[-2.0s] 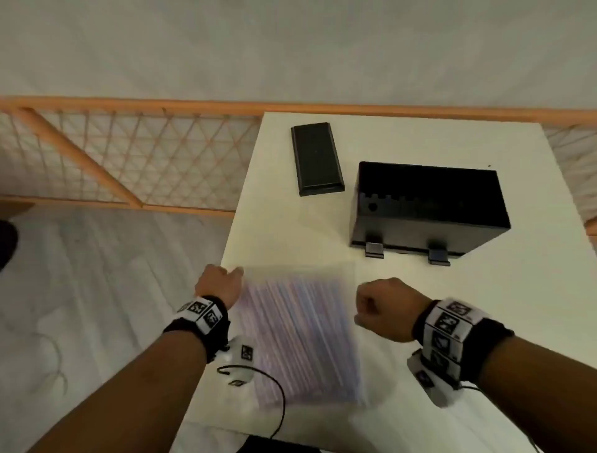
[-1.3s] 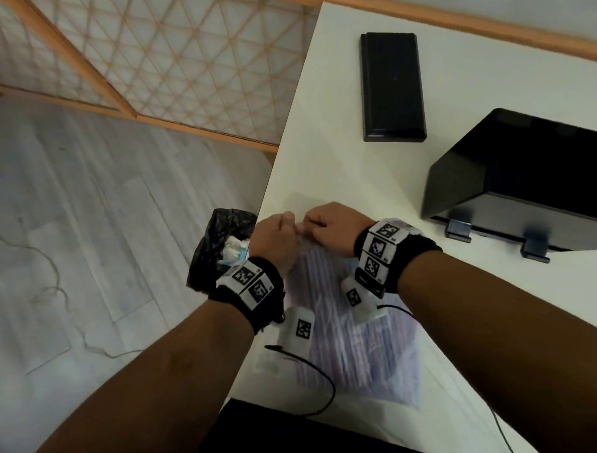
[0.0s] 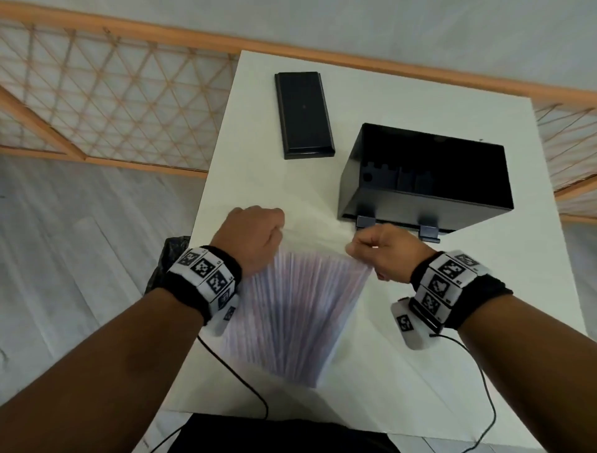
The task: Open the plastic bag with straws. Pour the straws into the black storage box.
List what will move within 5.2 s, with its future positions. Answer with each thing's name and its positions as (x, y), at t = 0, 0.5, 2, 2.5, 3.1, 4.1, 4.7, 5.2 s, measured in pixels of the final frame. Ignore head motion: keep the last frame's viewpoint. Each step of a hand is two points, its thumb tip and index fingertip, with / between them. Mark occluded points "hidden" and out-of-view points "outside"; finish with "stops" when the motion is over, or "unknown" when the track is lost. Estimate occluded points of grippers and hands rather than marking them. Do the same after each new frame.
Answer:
clear plastic bag: (294, 306) (312, 260) (282, 162) (323, 105) (426, 39) (447, 82) (443, 101) (496, 81)
bunch of pink and blue striped straws: (294, 313) (312, 268) (284, 156) (335, 115) (432, 39) (455, 90) (436, 127) (457, 126)
left hand: (276, 226)/(272, 238) (271, 182)/(260, 200) (202, 114)/(270, 157) (313, 70)/(347, 93) (486, 113)/(416, 58) (433, 164)/(431, 94) (428, 176)/(423, 111) outside
right hand: (346, 244)/(366, 260) (393, 207)/(394, 222) (314, 143)/(320, 155) outside/(357, 98) (419, 88)/(419, 38) (453, 150)/(474, 71) (448, 166)/(465, 97) outside/(579, 15)

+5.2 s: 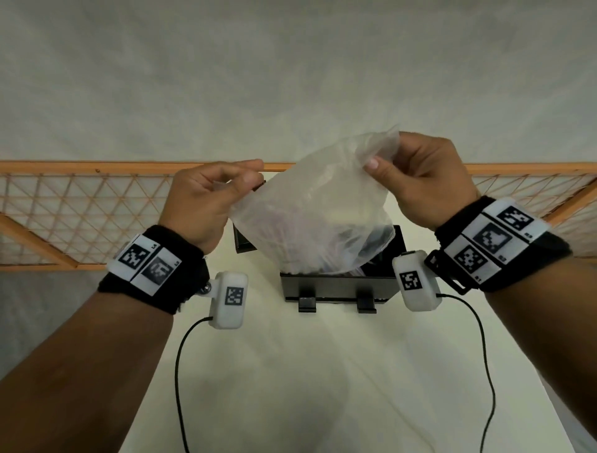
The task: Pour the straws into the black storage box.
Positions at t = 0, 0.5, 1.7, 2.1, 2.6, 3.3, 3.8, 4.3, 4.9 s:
clear plastic bag: (319, 207) (320, 192) (292, 157) (299, 167) (304, 176) (315, 175) (308, 149) (334, 154) (328, 139)
bunch of pink and blue striped straws: (303, 238) (297, 238) (299, 247) (302, 242) (301, 243) (305, 245) (308, 248) (317, 240) (314, 238)
left hand: (258, 174)/(258, 169) (247, 160)/(258, 158) (226, 139)/(241, 142) (249, 180)/(271, 181) (235, 153)/(250, 153) (263, 157)/(280, 170) (219, 156)/(275, 165) (270, 178)/(306, 184) (245, 170)/(293, 185)
right hand: (367, 154)/(366, 161) (386, 127)/(392, 140) (374, 79)/(377, 97) (357, 86)/(360, 101) (365, 109)/(375, 126) (339, 121)/(355, 112) (372, 90)/(369, 93) (405, 81)/(400, 84) (414, 77)/(409, 67)

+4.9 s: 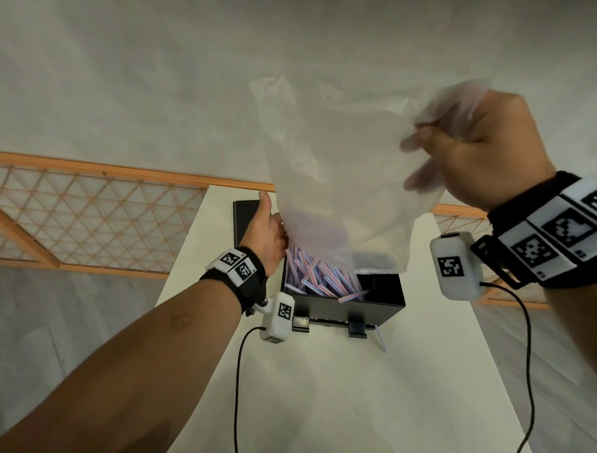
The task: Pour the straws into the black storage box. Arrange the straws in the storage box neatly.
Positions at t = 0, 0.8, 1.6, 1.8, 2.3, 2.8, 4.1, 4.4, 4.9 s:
clear plastic bag: (347, 173) (313, 118) (328, 205) (262, 208) hidden hidden hidden hidden (215, 320)
bunch of pink and blue striped straws: (320, 259) (320, 260) (320, 260) (320, 260) (320, 260) (320, 260) (319, 283) stops
black storage box: (343, 292) (343, 292) (343, 292) (343, 292) (343, 292) (345, 290) (348, 317) stops
left hand: (261, 190)/(302, 208) (312, 181)/(276, 149) (351, 236)/(339, 167) (254, 211)/(258, 199) (257, 330)/(235, 308) (252, 333)/(240, 316) (319, 338)/(293, 323) (320, 331)/(302, 328) (317, 328)/(297, 331)
right hand: (424, 132)/(422, 126) (387, 83)/(373, 87) (328, 177)/(317, 211) (354, 219)/(351, 209) (384, 332)/(389, 335) (366, 309)/(359, 304) (361, 327)/(360, 318) (363, 305)/(371, 311) (357, 285)/(361, 271)

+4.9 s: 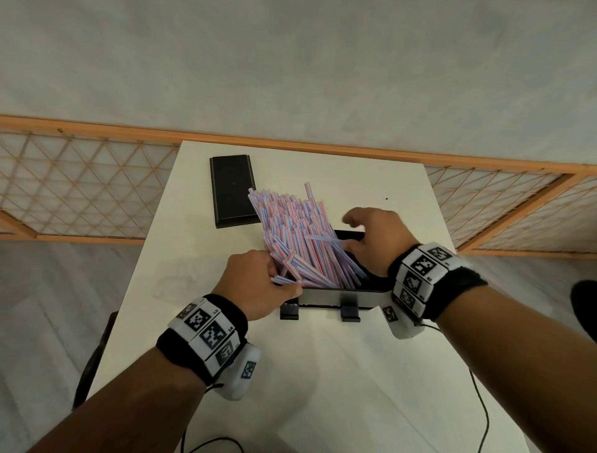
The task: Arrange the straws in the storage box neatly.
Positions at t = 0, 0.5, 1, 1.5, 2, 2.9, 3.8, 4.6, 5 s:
bunch of pink and blue striped straws: (300, 240) (299, 238) (301, 237) (304, 236) (304, 237) (296, 241) (295, 241) (303, 252) (305, 254)
left hand: (300, 284)/(279, 288) (293, 245)/(276, 277) (266, 238)/(277, 261) (282, 246)/(295, 266) (296, 242)/(290, 265) (291, 244)/(286, 268) (288, 253)/(263, 256) (284, 260)/(284, 275) (279, 239)/(251, 245)
right hand: (342, 239)/(346, 224) (316, 286)/(329, 292) (318, 290)/(331, 290) (310, 277)/(328, 293) (318, 290)/(335, 294) (332, 274)/(335, 258) (326, 306)/(351, 296) (320, 298)/(325, 303) (327, 312)/(333, 306)

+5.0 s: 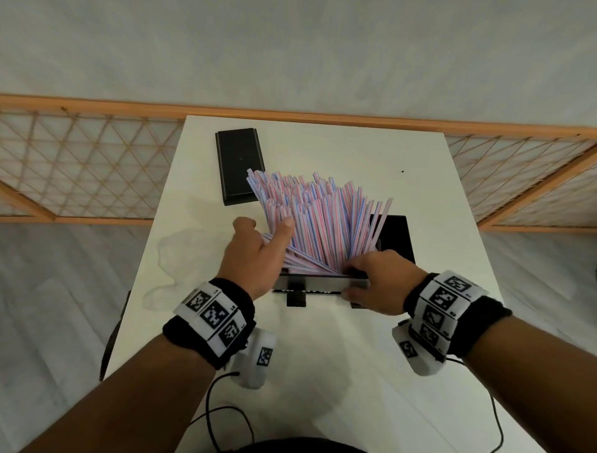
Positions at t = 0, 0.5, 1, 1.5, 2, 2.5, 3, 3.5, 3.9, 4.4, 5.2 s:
bunch of pink and blue striped straws: (315, 227) (305, 226) (306, 227) (299, 223) (304, 225) (304, 226) (307, 226) (308, 227) (306, 225) (302, 223) (313, 219)
left hand: (287, 213)/(259, 221) (294, 202)/(258, 206) (298, 207)/(267, 206) (287, 205)/(264, 210) (317, 215)/(265, 199) (311, 216)/(259, 200) (305, 212)/(272, 212) (299, 210)/(277, 217) (298, 214)/(277, 215) (299, 203)/(261, 200) (319, 238)/(308, 247)
right hand: (340, 289)/(346, 283) (336, 270)/(342, 243) (336, 270)/(353, 242) (335, 237)/(328, 222) (368, 246)/(384, 244) (359, 236)/(371, 229) (343, 204)/(346, 204) (346, 262)/(369, 253) (354, 239)/(358, 248) (320, 273)/(352, 282) (317, 276)/(322, 282)

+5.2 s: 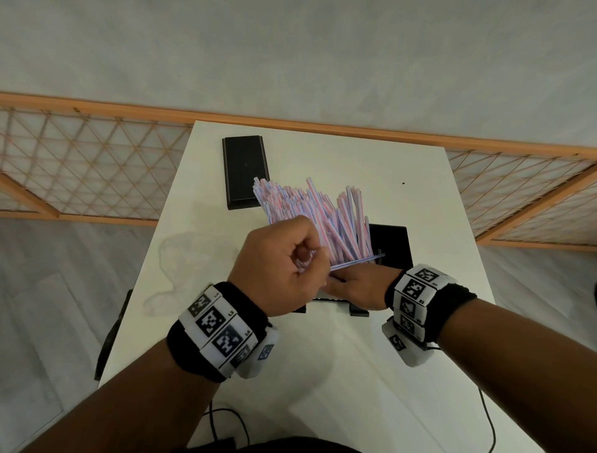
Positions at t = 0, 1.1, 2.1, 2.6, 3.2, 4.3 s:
left hand: (320, 245)/(310, 253) (320, 256)/(322, 261) (329, 262)/(320, 259) (318, 227)/(307, 234) (321, 196)/(292, 149) (336, 262)/(350, 268)
right hand: (316, 281)/(321, 288) (343, 296)/(366, 281) (325, 311)/(335, 291) (321, 301)/(333, 286) (333, 262)/(349, 254) (354, 264)/(367, 275)

